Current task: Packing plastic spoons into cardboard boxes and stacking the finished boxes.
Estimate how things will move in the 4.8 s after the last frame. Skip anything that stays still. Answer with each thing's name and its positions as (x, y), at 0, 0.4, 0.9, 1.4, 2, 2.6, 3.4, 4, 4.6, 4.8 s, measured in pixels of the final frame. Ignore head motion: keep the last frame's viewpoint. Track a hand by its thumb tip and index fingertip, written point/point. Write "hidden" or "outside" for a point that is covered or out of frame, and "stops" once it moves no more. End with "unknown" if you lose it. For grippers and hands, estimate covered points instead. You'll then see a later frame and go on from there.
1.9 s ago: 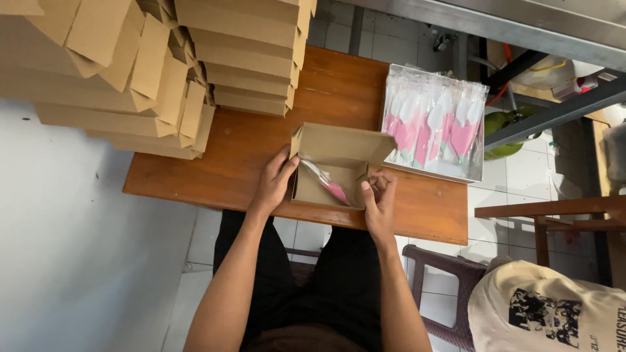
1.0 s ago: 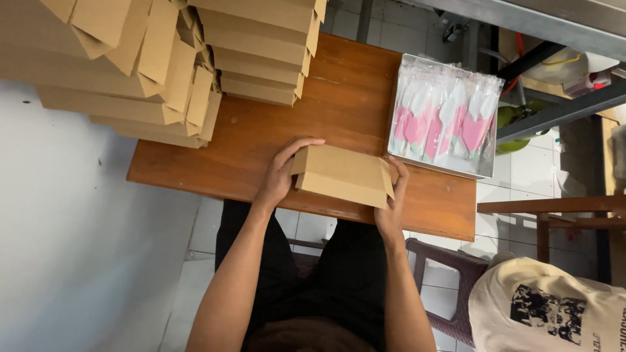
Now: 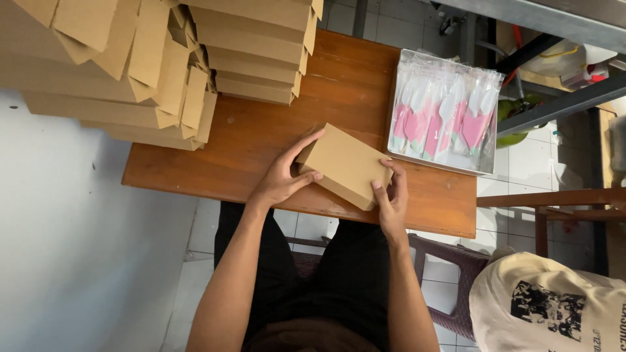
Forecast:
brown cardboard box: (346, 166) (344, 157) (342, 155) (342, 154) (350, 165) (361, 178) (294, 176) (238, 147) (195, 164) (195, 164)
left hand: (324, 176)/(324, 133) (321, 161)/(310, 133) (317, 160)/(305, 129) (314, 158)/(292, 125) (317, 159)/(311, 137) (354, 213)/(337, 158) (310, 184)/(265, 156) (283, 153)/(274, 135) (286, 174)/(269, 160) (271, 193)/(262, 185)
right hand: (379, 182)/(387, 163) (369, 181)/(388, 157) (368, 182)/(387, 160) (368, 182)/(388, 159) (361, 190)/(387, 163) (355, 195)/(381, 167) (367, 190)/(380, 164) (371, 191)/(375, 170) (370, 188)/(372, 172) (367, 167)/(374, 148)

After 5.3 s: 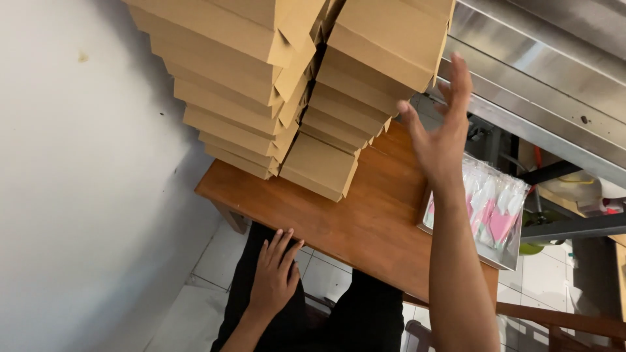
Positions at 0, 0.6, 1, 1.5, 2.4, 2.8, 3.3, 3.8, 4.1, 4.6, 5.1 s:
brown cardboard box: (389, 41) (412, 50) (396, 162) (330, 166) (316, 178) stops
brown cardboard box: (362, 86) (362, 86) (362, 86) (362, 86) (367, 68) (387, 85) (334, 154) (338, 144) stops
brown cardboard box: hidden hidden hidden (399, 9) (399, 9) (399, 9) (399, 9) (399, 9) (399, 9) outside (487, 81)
left hand: (294, 264)/(302, 242) (292, 263)/(301, 242) (291, 263)/(300, 242) (295, 263)/(303, 243) (291, 263)/(300, 243) (290, 264)/(300, 242) (288, 265)/(298, 247) (287, 265)/(298, 259) (292, 266)/(299, 264) (291, 262)/(300, 261) (296, 261)/(304, 259)
right hand: (401, 102)/(458, 58) (424, 97)/(460, 69) (412, 214)/(437, 189) (361, 208)/(362, 182) (379, 108)/(394, 77) (410, 131)/(422, 107) (356, 189)/(363, 168) (368, 179)/(398, 141) (427, 71)/(461, 29) (425, 42)/outside (500, 148)/(523, 103)

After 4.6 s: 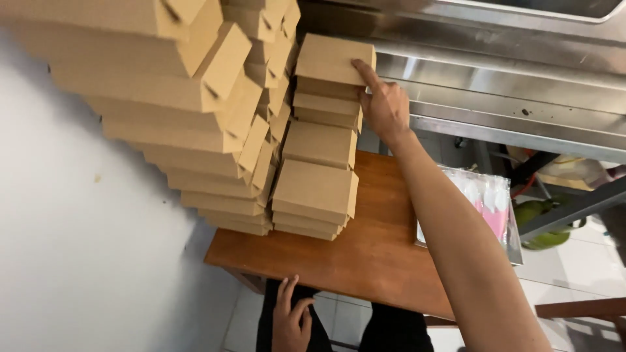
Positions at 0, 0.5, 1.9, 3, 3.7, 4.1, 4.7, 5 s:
brown cardboard box: (335, 64) (411, 112) (401, 273) (402, 260) (402, 260) (399, 257) stops
wrapped plastic spoon with pink napkin: hidden hidden hidden (471, 220) (414, 257) (383, 259) (389, 270) (396, 272)
left hand: (305, 307)/(313, 303) (309, 304)/(317, 301) (379, 298)/(362, 231) (382, 300)/(365, 231) (381, 298)/(364, 231) (378, 300)/(363, 233) (376, 299)/(361, 231) (375, 296)/(362, 230)
right hand: (363, 92)/(357, 60) (446, 159)/(443, 123) (445, 268)/(447, 259) (468, 236)/(483, 226) (414, 268)/(423, 256) (411, 278)/(404, 274) (403, 267)/(410, 249) (450, 294)/(463, 290)

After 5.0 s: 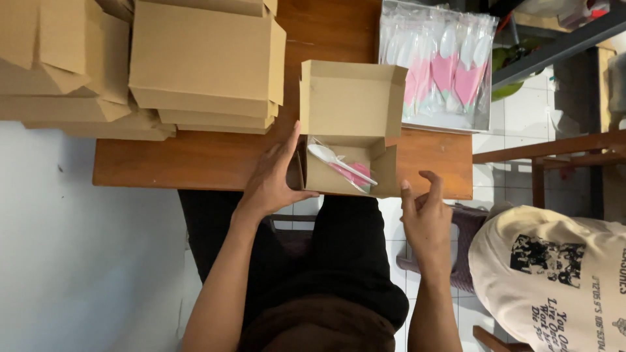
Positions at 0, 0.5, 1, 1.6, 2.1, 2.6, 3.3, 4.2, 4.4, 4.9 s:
brown cardboard box: (347, 149) (347, 149) (349, 147) (349, 136) (348, 139) (346, 152) (345, 144) (345, 149) stops
wrapped plastic spoon with pink napkin: (344, 168) (344, 168) (343, 162) (346, 152) (343, 151) hidden hidden hidden hidden hidden
left hand: (321, 198)/(299, 120) (330, 204)/(307, 122) (323, 164)/(297, 114) (323, 127)/(317, 117) (319, 121)/(307, 104) (301, 134)/(316, 105) (317, 157)/(306, 130) (338, 178)/(320, 136) (338, 178)/(320, 135) (311, 161)/(318, 137)
right hand: (406, 185)/(421, 176) (386, 168)/(396, 147) (394, 167)/(393, 146) (385, 139)/(385, 129) (384, 142)/(402, 135) (396, 156)/(389, 135) (378, 151)/(391, 139) (352, 209)/(377, 158) (347, 195)/(373, 158) (350, 193)/(372, 155)

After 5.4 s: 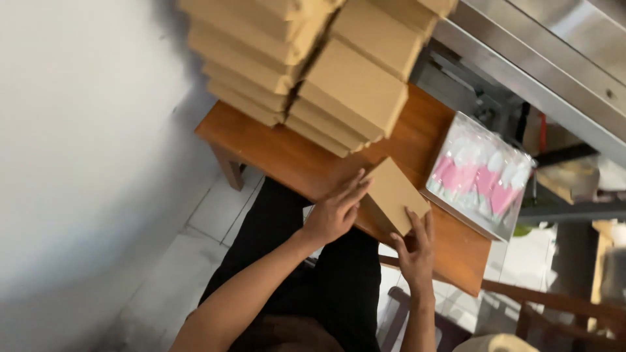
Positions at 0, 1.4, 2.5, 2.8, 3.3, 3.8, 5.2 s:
brown cardboard box: (394, 198) (391, 63) (383, 62) stops
brown cardboard box: hidden outside outside outside (464, 213) (424, 214) (432, 203)
left hand: (358, 202)/(375, 182) (319, 224)/(344, 211) (324, 221)/(347, 213) (325, 223)/(348, 212) (376, 238)/(376, 191) (391, 229)/(401, 165) (396, 234)/(403, 154)
right hand: (390, 235)/(407, 212) (412, 121)/(437, 75) (433, 5)/outside (478, 12)/outside (455, 254)/(473, 242) (417, 243)/(430, 227) (445, 207)/(446, 198)

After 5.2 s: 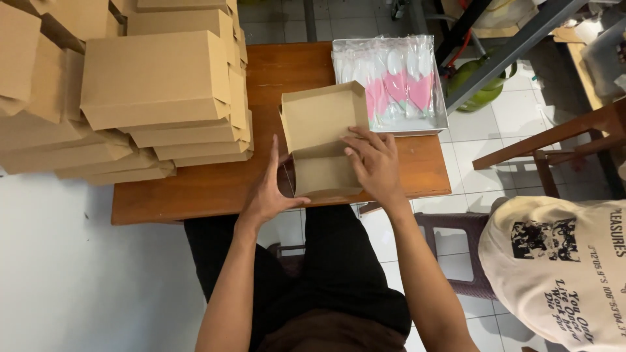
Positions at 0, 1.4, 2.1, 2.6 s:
brown cardboard box: (326, 156) (306, 180) (306, 178) (316, 176)
left hand: (317, 202)/(275, 130) (296, 222)/(257, 154) (297, 219)/(256, 151) (302, 214)/(261, 153)
right hand: (345, 149)/(341, 140) (304, 167)/(298, 167) (362, 144)/(353, 139) (374, 106)/(381, 106)

